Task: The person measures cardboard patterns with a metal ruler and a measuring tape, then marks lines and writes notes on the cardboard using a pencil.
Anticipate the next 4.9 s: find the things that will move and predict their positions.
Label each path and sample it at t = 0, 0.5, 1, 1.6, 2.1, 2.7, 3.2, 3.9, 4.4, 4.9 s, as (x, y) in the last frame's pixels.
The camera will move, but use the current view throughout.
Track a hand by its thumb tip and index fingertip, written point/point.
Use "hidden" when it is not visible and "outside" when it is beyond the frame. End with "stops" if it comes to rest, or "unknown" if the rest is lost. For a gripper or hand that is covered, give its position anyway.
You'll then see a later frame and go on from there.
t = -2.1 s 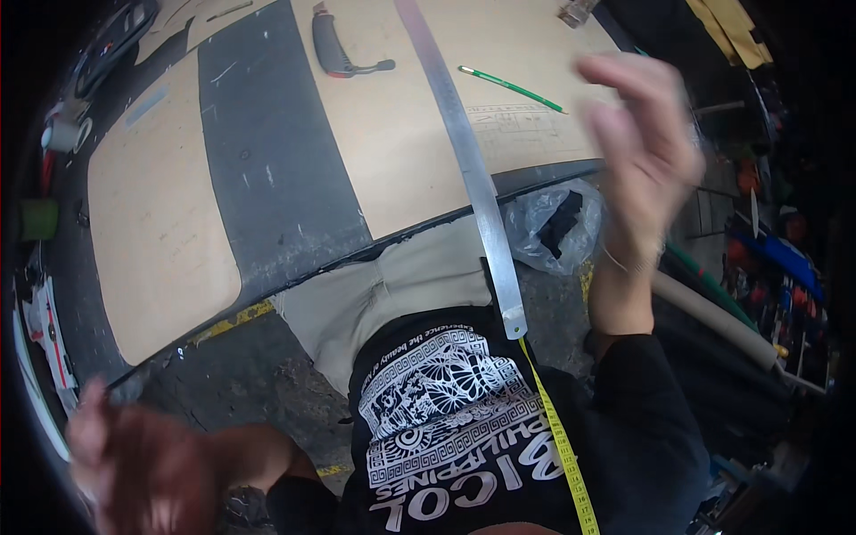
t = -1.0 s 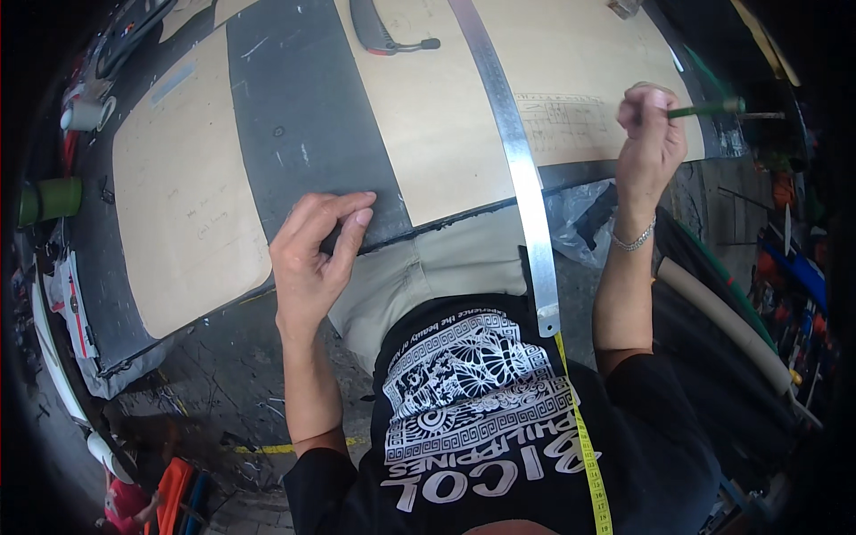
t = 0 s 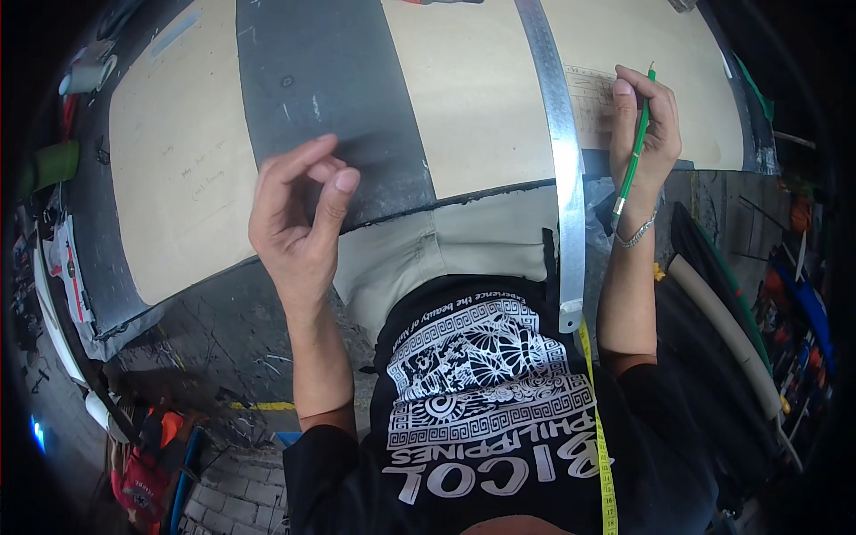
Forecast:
left hand: (355, 170)/(342, 141) (293, 183)/(333, 185) (422, 213)/(407, 198) (426, 219)/(411, 121) (435, 217)/(415, 123) (439, 216)/(409, 114) (437, 215)/(406, 111) (448, 222)/(423, 125) (447, 219)/(414, 112) (297, 523)/(118, 428)

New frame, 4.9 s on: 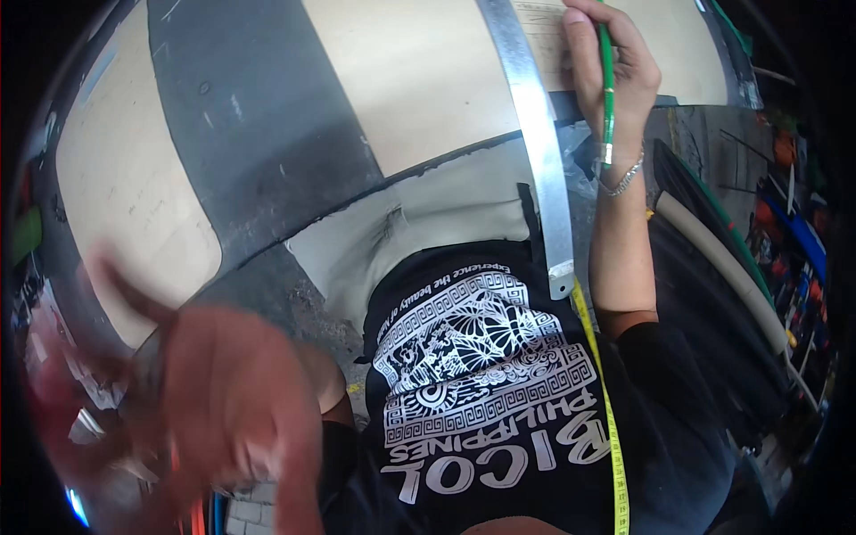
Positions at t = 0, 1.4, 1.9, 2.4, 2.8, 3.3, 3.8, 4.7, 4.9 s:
green pencil: (609, 80) (603, 84) (601, 81) (607, 83) (606, 77) (618, 66) (619, 71) (570, 54) (595, 77)
right hand: (581, 20)/(577, 12) (576, 20)/(574, 7) (571, 20)/(570, 6) (574, 20)/(572, 8) (577, 20)/(576, 8) (588, 11)/outside (589, 12)/(587, 0) (616, 20)/(628, 2) (601, 27)/outside

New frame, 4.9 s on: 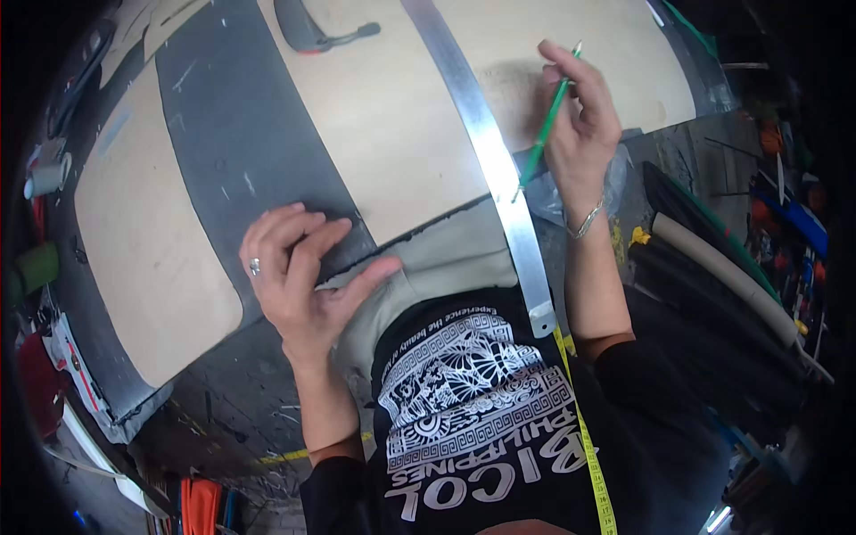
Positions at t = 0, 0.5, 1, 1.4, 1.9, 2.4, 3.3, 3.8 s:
green pencil: (548, 123) (592, 151) (592, 156) (678, 123) (692, 119) (681, 131) (734, 148) (767, 237)
large cardboard pattern with drawn table: (548, 37) (548, 37) (548, 37) (548, 37) (548, 37) (548, 4) outside (610, 33)
left hand: (398, 261)/(342, 234) (412, 258)/(368, 230) (399, 266)/(360, 225) (407, 265)/(376, 215) (415, 262)/(384, 215) (413, 258)/(381, 212) (406, 262)/(374, 212) (463, 174)/(446, 103)
right hand: (548, 74)/(555, 43) (566, 89)/(571, 56) (565, 89)/(568, 70) (660, 84)/(687, 79) (671, 91)/(673, 85) (666, 72)/(668, 62) (738, 76)/(742, 63) (783, 141)/(766, 107)

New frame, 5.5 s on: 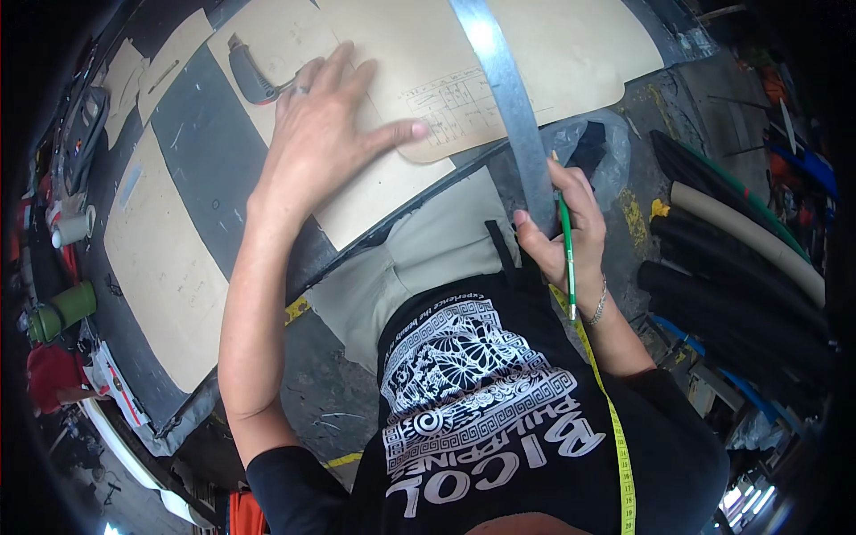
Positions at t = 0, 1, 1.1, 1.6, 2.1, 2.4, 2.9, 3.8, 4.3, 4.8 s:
green pencil: (568, 241) (537, 273) (541, 269) (538, 170) (511, 148) (510, 149) (511, 155) (508, 152) stops
long metal ruler: (502, 74) (430, 117) (435, 117) (430, 122) (435, 132) (436, 132) (434, 131) (433, 118) (437, 115) (437, 112)
large cardboard pattern with drawn table: (448, 33) (481, 22) stops
left hand: (416, 117)/(354, 59) (434, 127)/(373, 42) (435, 134)/(377, 42) (424, 127)/(373, 31) (431, 126)/(360, 37) (437, 133)/(372, 34) (422, 130)/(378, 30) (435, 127)/(377, 33) stops
right hand: (525, 214)/(541, 159) (493, 261)/(503, 200) (496, 258)/(506, 196) (509, 152)/(519, 134) (482, 130)/(485, 118) (479, 134)/(488, 124) stops

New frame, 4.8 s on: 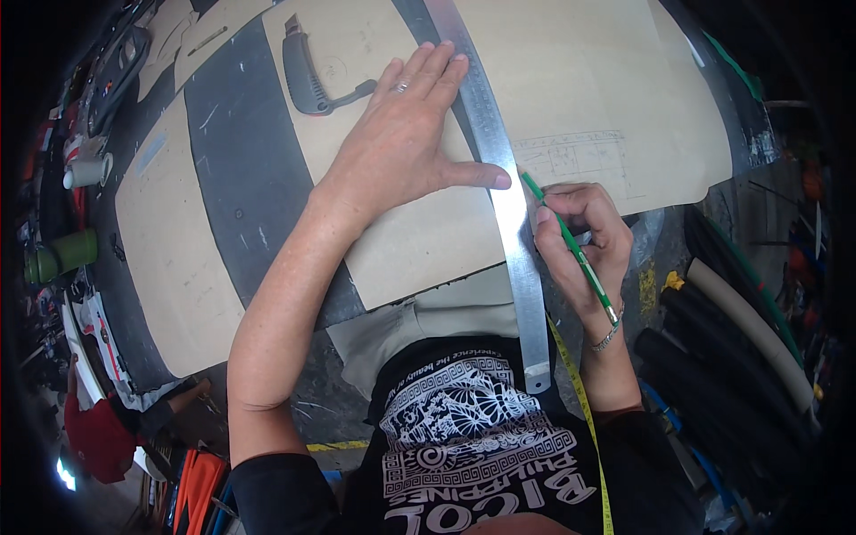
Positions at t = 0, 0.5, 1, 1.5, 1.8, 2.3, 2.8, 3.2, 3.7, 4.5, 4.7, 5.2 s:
green pencil: (568, 241) (571, 240) (569, 241) (566, 241) (570, 221) (564, 215) (583, 214) (565, 198) (553, 154) (547, 165) (549, 165) (547, 155)
long metal ruler: (500, 171) (504, 170) (500, 170) (498, 176) (498, 176) (496, 177) (515, 161) (500, 169) (496, 166) (492, 149) (491, 153) (495, 157)
left hand: (499, 186)/(461, 56) (504, 186)/(459, 57) (499, 185)/(461, 57) (490, 178)/(462, 57) (491, 182)/(462, 59) (489, 176)/(459, 57) (514, 178)/(471, 56) (496, 173)/(465, 56) (489, 171)/(460, 52) (504, 188)/(460, 58) (501, 189)/(459, 58) unknown
right hand: (547, 216)/(556, 209) (549, 215)/(558, 208) (548, 214)/(557, 206) (546, 213)/(554, 205) (547, 200)/(551, 181) (544, 201)/(544, 180) (562, 198)/(565, 188) (553, 189)/(553, 172) (535, 150)/(535, 134) (536, 162)/(543, 149) (537, 159)/(542, 147) (532, 153)/(538, 131)

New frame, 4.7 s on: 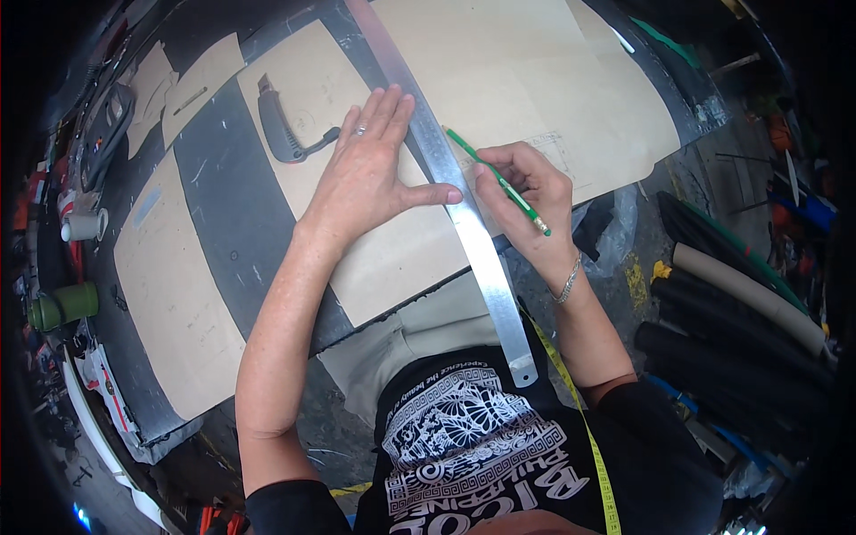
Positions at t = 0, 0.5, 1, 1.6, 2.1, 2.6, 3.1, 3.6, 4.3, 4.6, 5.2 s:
green pencil: (496, 177) (493, 168) (583, 214) (634, 257) (639, 261) (623, 277) (576, 264) (491, 295) (648, 278) (562, 359) (658, 269)
long metal ruler: (447, 178) (451, 181) (454, 183) (541, 113) (584, 94) (536, 82) (473, 93) (380, 175) (390, 238) stops
large cardboard pattern with drawn table: (502, 83) (502, 83) (502, 83) (497, 89) (500, 93) (506, 105) (400, 75) (359, 183) (358, 200) stops
yellow measuring tape: (594, 441) (594, 441) (594, 441) (594, 441) (594, 441) (594, 441) (594, 441) (594, 441) (594, 441) (575, 482) (674, 299)
right hand: (484, 173)/(488, 163) (479, 169)/(482, 149) (567, 203)/(558, 190) (611, 271)/(620, 233) (613, 268)/(630, 238) (592, 288)/(611, 253) (532, 287)/(550, 231) (464, 321)/(466, 263) (614, 250)/(593, 214) (547, 367)/(553, 368) (724, 239)/(643, 196)

